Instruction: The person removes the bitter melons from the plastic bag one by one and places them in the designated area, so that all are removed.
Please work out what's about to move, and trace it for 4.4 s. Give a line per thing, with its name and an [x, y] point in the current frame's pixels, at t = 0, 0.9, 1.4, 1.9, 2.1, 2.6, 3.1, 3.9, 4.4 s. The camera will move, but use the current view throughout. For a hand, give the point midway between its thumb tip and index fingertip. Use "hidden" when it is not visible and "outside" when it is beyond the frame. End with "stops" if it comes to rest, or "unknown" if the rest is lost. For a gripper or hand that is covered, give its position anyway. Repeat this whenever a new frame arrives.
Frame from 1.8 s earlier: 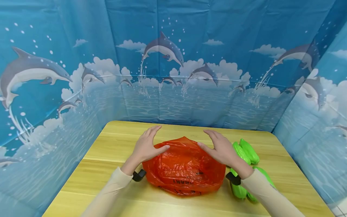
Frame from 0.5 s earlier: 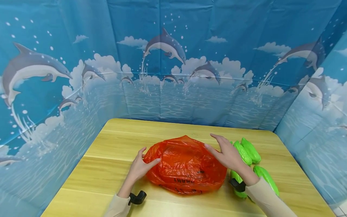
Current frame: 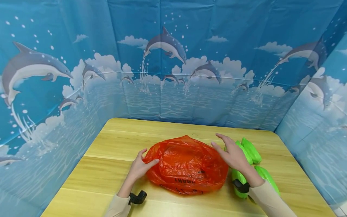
right hand: [219, 139] [232, 138] [237, 136] [237, 139] [237, 140] [238, 145] [238, 150] [235, 151] [235, 150]

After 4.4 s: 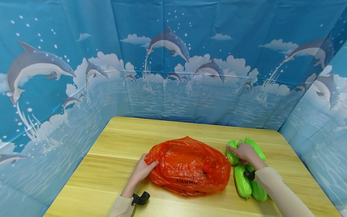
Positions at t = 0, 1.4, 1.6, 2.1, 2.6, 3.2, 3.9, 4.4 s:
green bitter melon: [232, 153] [229, 152] [229, 152] [230, 151] [229, 151] [230, 149] [229, 147] [230, 146]

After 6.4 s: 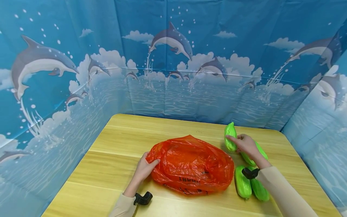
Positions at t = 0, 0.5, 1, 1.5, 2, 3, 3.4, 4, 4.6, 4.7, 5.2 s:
green bitter melon: [230, 137] [228, 135] [226, 134] [224, 132] [222, 130] [213, 129] [207, 130] [198, 132] [192, 136] [191, 137] [189, 140]
right hand: [237, 140] [235, 138] [232, 136] [230, 134] [228, 133] [219, 130] [212, 130] [202, 134] [198, 138] [197, 138] [195, 142]

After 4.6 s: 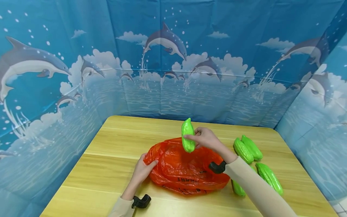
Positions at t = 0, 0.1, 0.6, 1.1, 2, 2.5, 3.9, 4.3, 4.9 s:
green bitter melon: [188, 136] [187, 136] [185, 140] [182, 144] [181, 150] [180, 153] [179, 157] [178, 158] [177, 159]
right hand: [193, 137] [192, 138] [191, 141] [188, 146] [187, 151] [186, 153] [185, 158] [183, 160] [182, 161]

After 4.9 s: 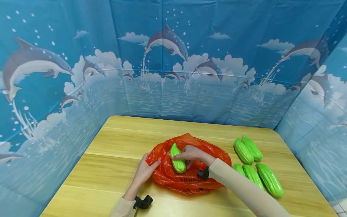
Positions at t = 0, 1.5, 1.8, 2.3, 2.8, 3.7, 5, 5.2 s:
right hand: [183, 160] [181, 156] [181, 156] [180, 156] [180, 155] [180, 155] [188, 152] [189, 149]

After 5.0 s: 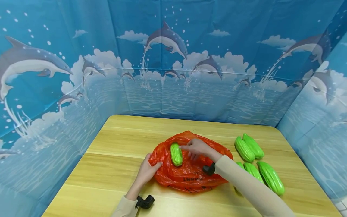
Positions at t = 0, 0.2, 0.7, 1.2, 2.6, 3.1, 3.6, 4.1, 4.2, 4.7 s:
right hand: [188, 150] [189, 148] [193, 141] [198, 134] [218, 124] [226, 126] [233, 127] [239, 130] [240, 130] [243, 133]

